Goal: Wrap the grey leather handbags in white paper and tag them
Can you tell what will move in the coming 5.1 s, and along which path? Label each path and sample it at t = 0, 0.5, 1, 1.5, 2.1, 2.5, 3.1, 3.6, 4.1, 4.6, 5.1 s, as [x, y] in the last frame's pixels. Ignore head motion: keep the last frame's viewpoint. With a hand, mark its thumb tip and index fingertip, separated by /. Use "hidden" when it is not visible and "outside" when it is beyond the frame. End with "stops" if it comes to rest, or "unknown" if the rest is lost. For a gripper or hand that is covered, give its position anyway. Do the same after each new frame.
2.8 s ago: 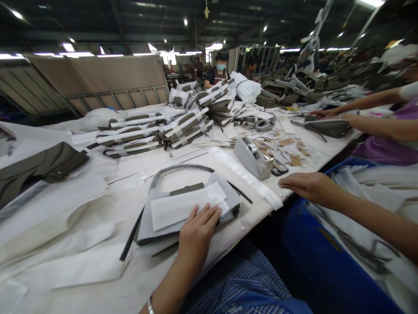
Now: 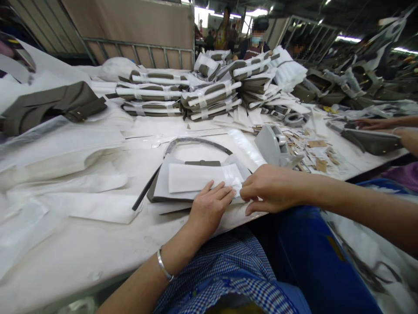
grey handbag wrapped in white paper: [195, 181] [195, 181] [195, 181] [195, 181] [195, 181] [195, 181] [195, 181] [195, 181] [201, 179] [208, 171] [209, 173]
left hand: [231, 201]/[237, 192] [230, 200]/[236, 193] [230, 201]/[236, 194] [232, 204]/[235, 196] [236, 200]/[236, 192] [236, 200]/[236, 192] [234, 200]/[234, 194] [235, 199]/[239, 190] [235, 202]/[240, 192] [195, 197]/[208, 181] [194, 198]/[200, 181]
right hand: [249, 210]/[254, 203] [245, 206]/[246, 198] [242, 204]/[243, 198] [238, 198]/[239, 193] unknown

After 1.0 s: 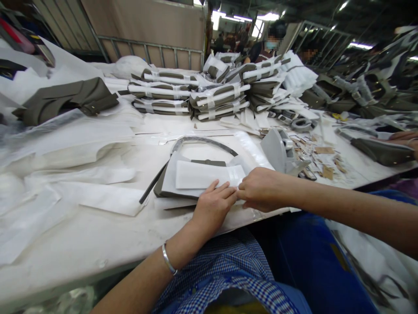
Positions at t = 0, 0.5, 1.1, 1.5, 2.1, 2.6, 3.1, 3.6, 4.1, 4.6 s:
grey handbag wrapped in white paper: [201, 179] [201, 179] [201, 179] [201, 179] [201, 179] [201, 179] [206, 178] [214, 170] [214, 172] [203, 159]
left hand: [235, 201]/[241, 195] [236, 205]/[240, 197] [240, 200]/[241, 193] [240, 200]/[241, 193] [239, 200]/[239, 195] [239, 199]/[244, 191] [239, 203]/[245, 192] [200, 195]/[214, 180] [199, 196]/[206, 179] [188, 188]/[192, 169]

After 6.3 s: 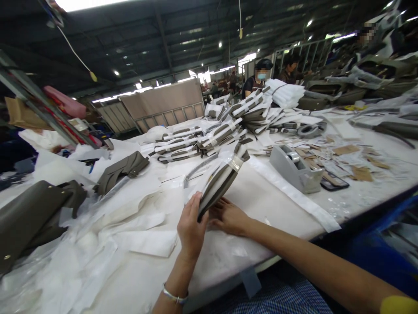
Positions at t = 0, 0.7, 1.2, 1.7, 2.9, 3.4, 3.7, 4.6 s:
grey handbag wrapped in white paper: [217, 181] [239, 207] [237, 209] [241, 206] [243, 206] [245, 208] [249, 210] [249, 205]
thin white paper strip: [238, 255] [213, 195] [209, 197] [206, 203] [237, 254] [239, 262] [238, 266] [235, 242]
left hand: [203, 210]/[199, 194] [231, 238]/[237, 226] [232, 238]/[239, 228] [233, 240]/[238, 227] [233, 243]/[231, 225] [230, 242]/[235, 227] [231, 244]/[236, 229] [229, 237]/[235, 223]
right hand: [210, 225]/[206, 208] [210, 188]/[212, 184] [201, 187]/[204, 188] [206, 200]/[204, 199] [239, 237]/[234, 235] [212, 204]/[215, 208] [220, 209]/[218, 210] [246, 267]/[239, 269]

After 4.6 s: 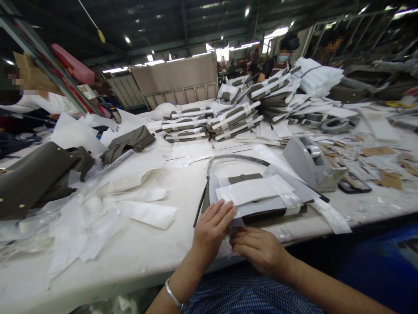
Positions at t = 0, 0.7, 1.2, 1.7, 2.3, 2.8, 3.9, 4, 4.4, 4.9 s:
thin white paper strip: [234, 227] [238, 231] [237, 237] [239, 244] [240, 218] [238, 208] [217, 156] [216, 159] [233, 227] [234, 231]
right hand: [242, 252]/[234, 253] [250, 258]/[238, 253] [253, 266]/[240, 265] [259, 283]/[243, 282] [247, 228]/[239, 217] [248, 215]/[242, 218] [214, 129]/[214, 130] [216, 136]/[216, 136] [247, 237]/[236, 238] [247, 246]/[240, 242]

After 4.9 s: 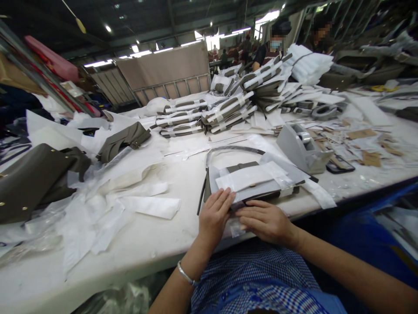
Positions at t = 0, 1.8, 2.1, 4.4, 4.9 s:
thin white paper strip: [234, 214] hidden [227, 185] hidden hidden

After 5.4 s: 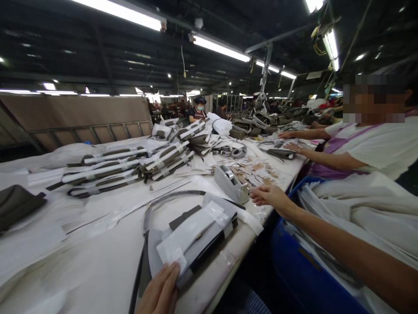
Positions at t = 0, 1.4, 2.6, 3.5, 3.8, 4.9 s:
grey handbag wrapped in white paper: [193, 235] [193, 235] [193, 235] [193, 235] [193, 235] [198, 226]
thin white paper strip: hidden [171, 258] [175, 270] [172, 256] [172, 253] hidden
right hand: [249, 188]/[251, 194] [185, 280]/[186, 269] [176, 258]/[176, 255] [164, 227]/[164, 220] [168, 258]/[158, 229] [214, 238]/[206, 233]

